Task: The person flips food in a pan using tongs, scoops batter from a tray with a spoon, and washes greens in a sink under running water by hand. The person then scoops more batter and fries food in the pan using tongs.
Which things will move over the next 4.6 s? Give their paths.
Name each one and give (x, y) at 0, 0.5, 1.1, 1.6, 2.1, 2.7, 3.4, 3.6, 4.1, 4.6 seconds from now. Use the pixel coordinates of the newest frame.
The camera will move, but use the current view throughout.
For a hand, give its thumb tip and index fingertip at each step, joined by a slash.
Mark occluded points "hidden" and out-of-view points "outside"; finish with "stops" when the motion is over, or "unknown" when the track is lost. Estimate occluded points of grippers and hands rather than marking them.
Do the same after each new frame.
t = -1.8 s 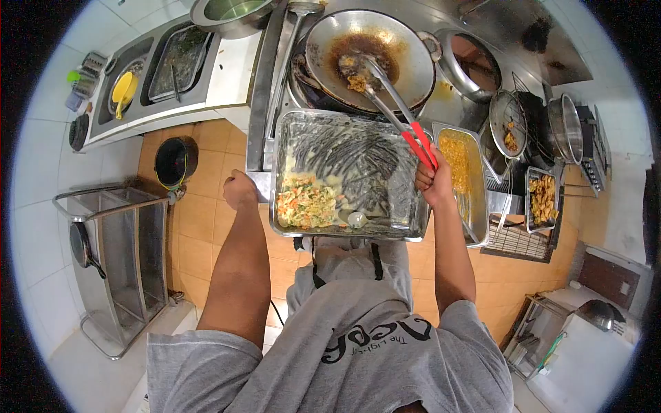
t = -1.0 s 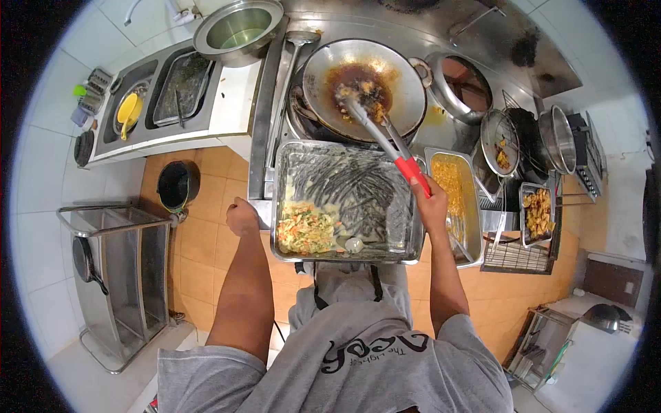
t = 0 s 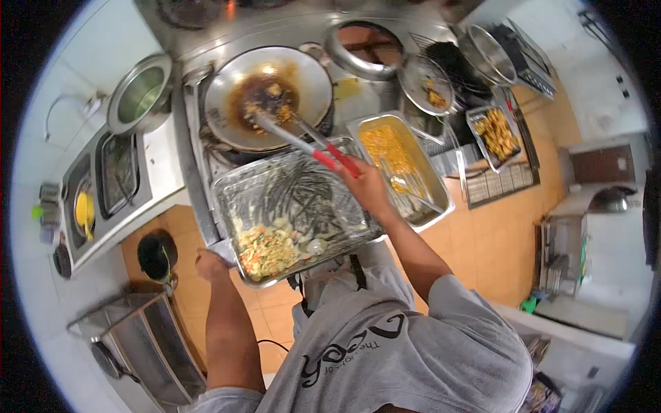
red-handled metal tongs: (307, 141) (315, 147) (306, 140) (304, 128) (294, 118) (299, 125) (325, 138) (327, 142) (324, 142) (339, 153)
left hand: (200, 248)/(209, 256) (200, 250)/(207, 256) (200, 251)/(208, 257) (199, 253)/(207, 257) (199, 254)/(207, 257) (198, 253)/(207, 256) (199, 253)/(206, 256) (199, 253)/(206, 256) (199, 253)/(206, 256) (188, 250)/(190, 252)
right hand: (338, 168)/(344, 160) (340, 175)/(350, 159) (329, 162)/(339, 148) (322, 142)/(329, 133) (310, 130)/(319, 116) (332, 140)/(340, 133) (372, 150)/(374, 169) (372, 153)/(372, 170) (367, 151)/(366, 167) (370, 177)/(357, 194)

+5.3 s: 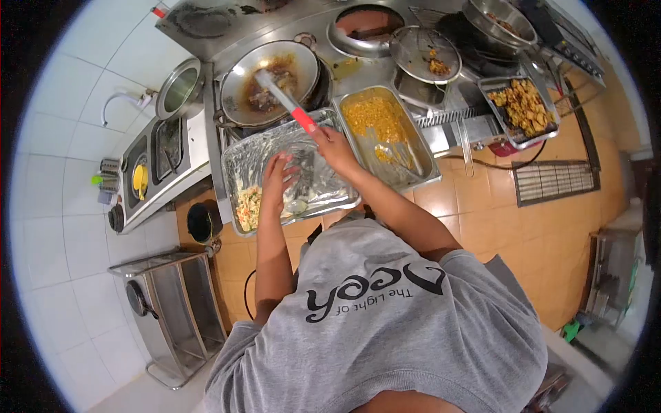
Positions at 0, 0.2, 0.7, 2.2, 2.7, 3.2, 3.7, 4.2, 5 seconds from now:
red-handled metal tongs: (290, 106) (302, 100) (318, 98) (267, 111) (252, 104) (268, 106) (249, 106) (260, 102) (268, 126)
left hand: (283, 155)/(285, 152) (272, 161)/(276, 159) (318, 140)/(322, 141) (273, 118)/(285, 119) (258, 110)/(269, 108) (262, 110)/(274, 113) (249, 127)/(256, 121) (266, 133)/(270, 127) (286, 153)/(287, 148)
right hand: (313, 132)/(316, 142) (322, 118)/(332, 109) (340, 116)/(347, 104) (273, 131)/(276, 102) (264, 119)/(264, 101) (283, 132)/(285, 109) (431, 179)/(437, 167) (467, 97)/(474, 89) (451, 74)/(456, 55)

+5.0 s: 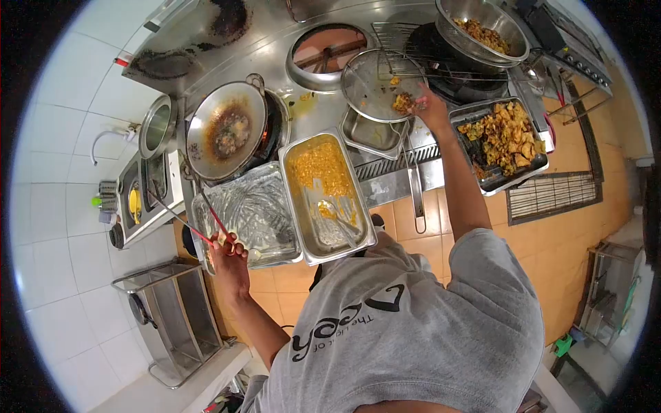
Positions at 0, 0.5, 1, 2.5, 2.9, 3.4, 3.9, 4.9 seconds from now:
red-handled metal tongs: (198, 218) (202, 209) (214, 198) (221, 205) (215, 213) (200, 196) (172, 204) (152, 213)
long-handled mesh strainer: (384, 86) (384, 86) (384, 86) (384, 86) (384, 86) (380, 88) (343, 112) (209, 156)
golden fried fritter: (404, 102) (405, 104) (495, 135) hidden hidden hidden hidden hidden
small fried fritter piece: (395, 81) (395, 81) (395, 81) (406, 96) hidden hidden hidden hidden
left hand: (213, 243)/(218, 232) (219, 245)/(226, 234) (226, 229)/(232, 218) (229, 234)/(236, 223) (224, 243)/(226, 234) (209, 228)/(209, 218) (182, 230)/(185, 221) (164, 241)/(167, 232)
right hand: (410, 109)/(419, 85) (415, 109)/(427, 92) (490, 140)/(501, 126) (409, 98)/(411, 93) (476, 124)/(482, 117) (402, 193)/(420, 169) (386, 206)/(387, 196) (176, 131)/(195, 117)

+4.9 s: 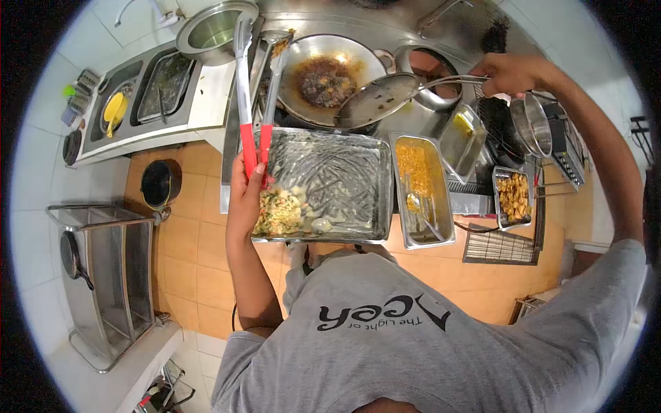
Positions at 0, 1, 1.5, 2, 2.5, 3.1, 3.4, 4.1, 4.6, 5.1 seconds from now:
red-handled metal tongs: (256, 112) (240, 107) (299, 79) (311, 76) (312, 73) (311, 71) (315, 65) (319, 82) (323, 83) (313, 97)
long-handled mesh strainer: (379, 100) (358, 92) (357, 90) (364, 91) (358, 87) (351, 85) (350, 87) (354, 87) (353, 90) (357, 98)
left hand: (261, 163)/(259, 152) (251, 161)/(244, 148) (286, 113)/(281, 106) (285, 106)/(282, 95) (283, 101)/(281, 91) (281, 101)/(283, 89) (285, 92)/(287, 80) (292, 84)/(294, 88) (281, 91)/(283, 104) (278, 101)/(280, 110)
right hand: (491, 94)/(478, 89) (456, 123)/(447, 108) (451, 120)/(443, 103) (455, 114)/(452, 100) (447, 104)/(455, 105) (441, 120)/(443, 110) (439, 117)/(443, 108) (443, 120)/(444, 111) (442, 126)/(445, 119) (435, 145)/(444, 140)

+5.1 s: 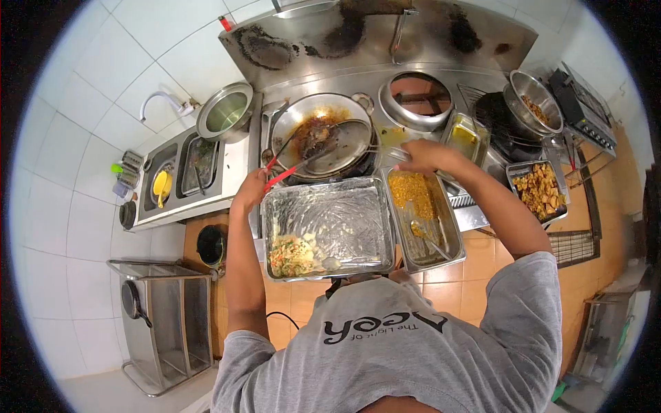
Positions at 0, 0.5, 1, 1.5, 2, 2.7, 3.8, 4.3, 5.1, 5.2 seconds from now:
red-handled metal tongs: (291, 159) (273, 154) (271, 133) (287, 124) (297, 137) (293, 142) (279, 145) (277, 140) (240, 134) (242, 136)
long-handled mesh strainer: (337, 147) (319, 144) (325, 141) (330, 143) (322, 142) (307, 145) (310, 138) (308, 137) (311, 130) (315, 140)
left hand: (264, 169)/(270, 175) (258, 167)/(256, 167) (265, 151)/(267, 161) (275, 148)/(269, 149) (282, 156)/(278, 155) (278, 158)/(275, 158) (265, 163)/(262, 161) (261, 161)/(256, 159) (223, 174)/(223, 184) (224, 179)/(225, 187)
right hand: (396, 168)/(411, 160) (373, 165)/(387, 162) (377, 167)/(388, 159) (382, 172)/(391, 165) (376, 169)/(388, 164) (366, 173)/(378, 164) (378, 159)/(385, 142) (379, 156)/(386, 141) (362, 196)/(372, 181) (361, 212)/(372, 193)

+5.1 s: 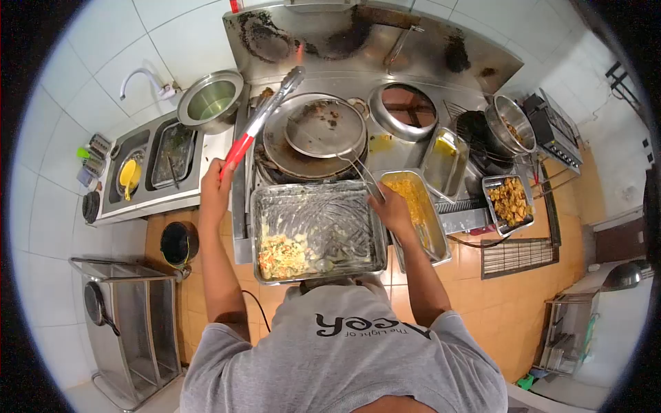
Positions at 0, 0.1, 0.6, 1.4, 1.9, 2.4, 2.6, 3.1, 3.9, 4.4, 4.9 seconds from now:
red-handled metal tongs: (256, 122) (257, 125) (262, 161) (301, 168) (298, 181) (244, 225) (197, 236) (114, 263) (119, 280) (122, 282) (116, 265)
long-handled mesh strainer: (324, 129) (330, 139) (330, 134) (367, 134) (369, 133) (342, 126) (280, 137) (141, 169) (138, 146) stops
left hand: (232, 164)/(228, 175) (231, 169)/(229, 180) (237, 213)/(238, 221) (284, 224)/(285, 235) (297, 235)/(294, 243) (252, 272)/(252, 280) (209, 280)/(211, 286) (125, 302)/(132, 308) (127, 313)/(133, 317) (131, 317)/(137, 321) (123, 302)/(129, 306)
right hand: (371, 199)/(379, 185) (372, 214)/(381, 196) (365, 207)/(371, 196) (403, 199)/(402, 187) (412, 198)/(412, 182) (401, 194)/(399, 189) (364, 205)/(369, 205) (184, 204)/(190, 201) (175, 161)/(176, 158) (180, 163)/(178, 159) (194, 172)/(198, 166)

